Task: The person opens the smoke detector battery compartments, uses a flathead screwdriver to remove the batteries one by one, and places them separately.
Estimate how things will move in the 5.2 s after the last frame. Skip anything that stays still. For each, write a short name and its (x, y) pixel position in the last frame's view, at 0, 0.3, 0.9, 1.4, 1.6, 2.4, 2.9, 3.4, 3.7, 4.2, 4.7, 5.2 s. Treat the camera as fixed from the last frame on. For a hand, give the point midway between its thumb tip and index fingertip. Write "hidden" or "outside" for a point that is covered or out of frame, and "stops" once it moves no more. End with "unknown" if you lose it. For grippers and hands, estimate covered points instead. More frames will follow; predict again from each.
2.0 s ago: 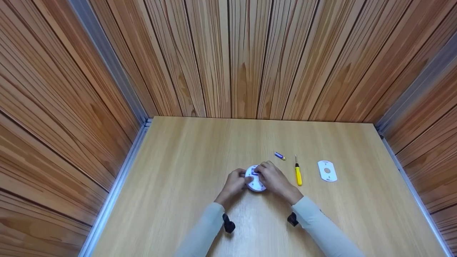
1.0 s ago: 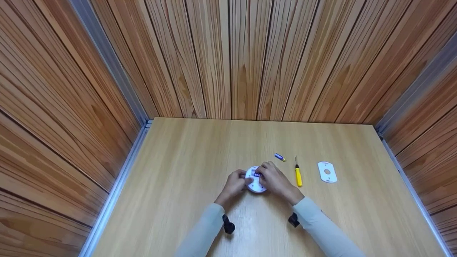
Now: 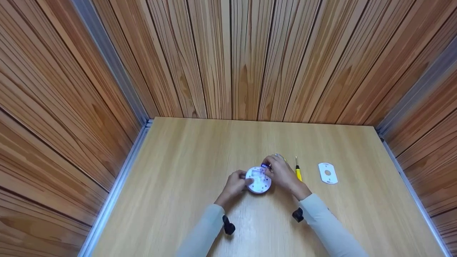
purple battery: (265, 166) (267, 163) (273, 156) (276, 153) (278, 151) (283, 151) (285, 153) (284, 156) stops
right hand: (267, 168) (270, 165) (276, 157) (280, 153) (281, 152) (287, 152) (289, 154) (290, 155) (290, 156) (291, 157) (292, 154) (297, 151)

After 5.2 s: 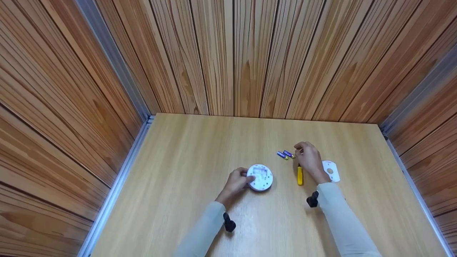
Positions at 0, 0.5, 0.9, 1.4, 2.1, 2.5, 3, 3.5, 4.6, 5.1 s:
white cover plate with hole: (331, 171) (331, 171) (331, 171) (331, 171) (329, 171) (332, 171) (331, 169) (332, 167) (320, 160) (311, 157)
right hand: (299, 149) (309, 152) (319, 155) (333, 158) (336, 171) (339, 171) (339, 169) (340, 164) (327, 156) (318, 151)

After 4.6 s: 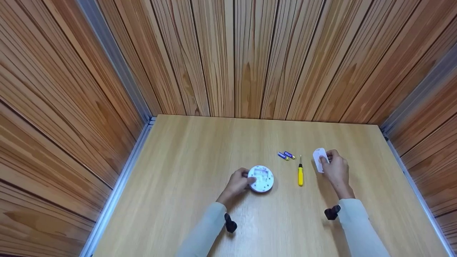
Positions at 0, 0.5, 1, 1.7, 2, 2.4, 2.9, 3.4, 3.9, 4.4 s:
white cover plate with hole: (321, 160) (312, 157) (304, 158) (294, 154) (291, 153) (288, 154) (285, 154) (281, 153) (274, 158) (269, 162)
right hand: (327, 156) (319, 151) (312, 149) (303, 145) (299, 146) (298, 147) (295, 147) (291, 148) (285, 152) (279, 157)

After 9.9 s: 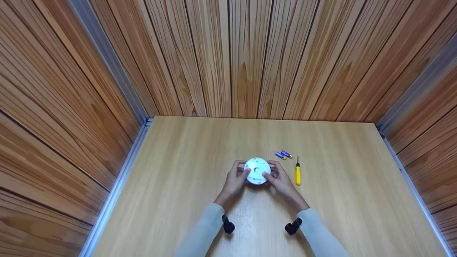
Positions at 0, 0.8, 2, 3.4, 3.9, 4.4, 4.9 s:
round white smoke detector: (257, 171) (259, 167) (262, 163) stops
left hand: (252, 166) (254, 165) (251, 161) (251, 156) stops
right hand: (268, 167) (270, 165) (273, 161) (274, 164) (272, 167) (272, 167) (277, 160)

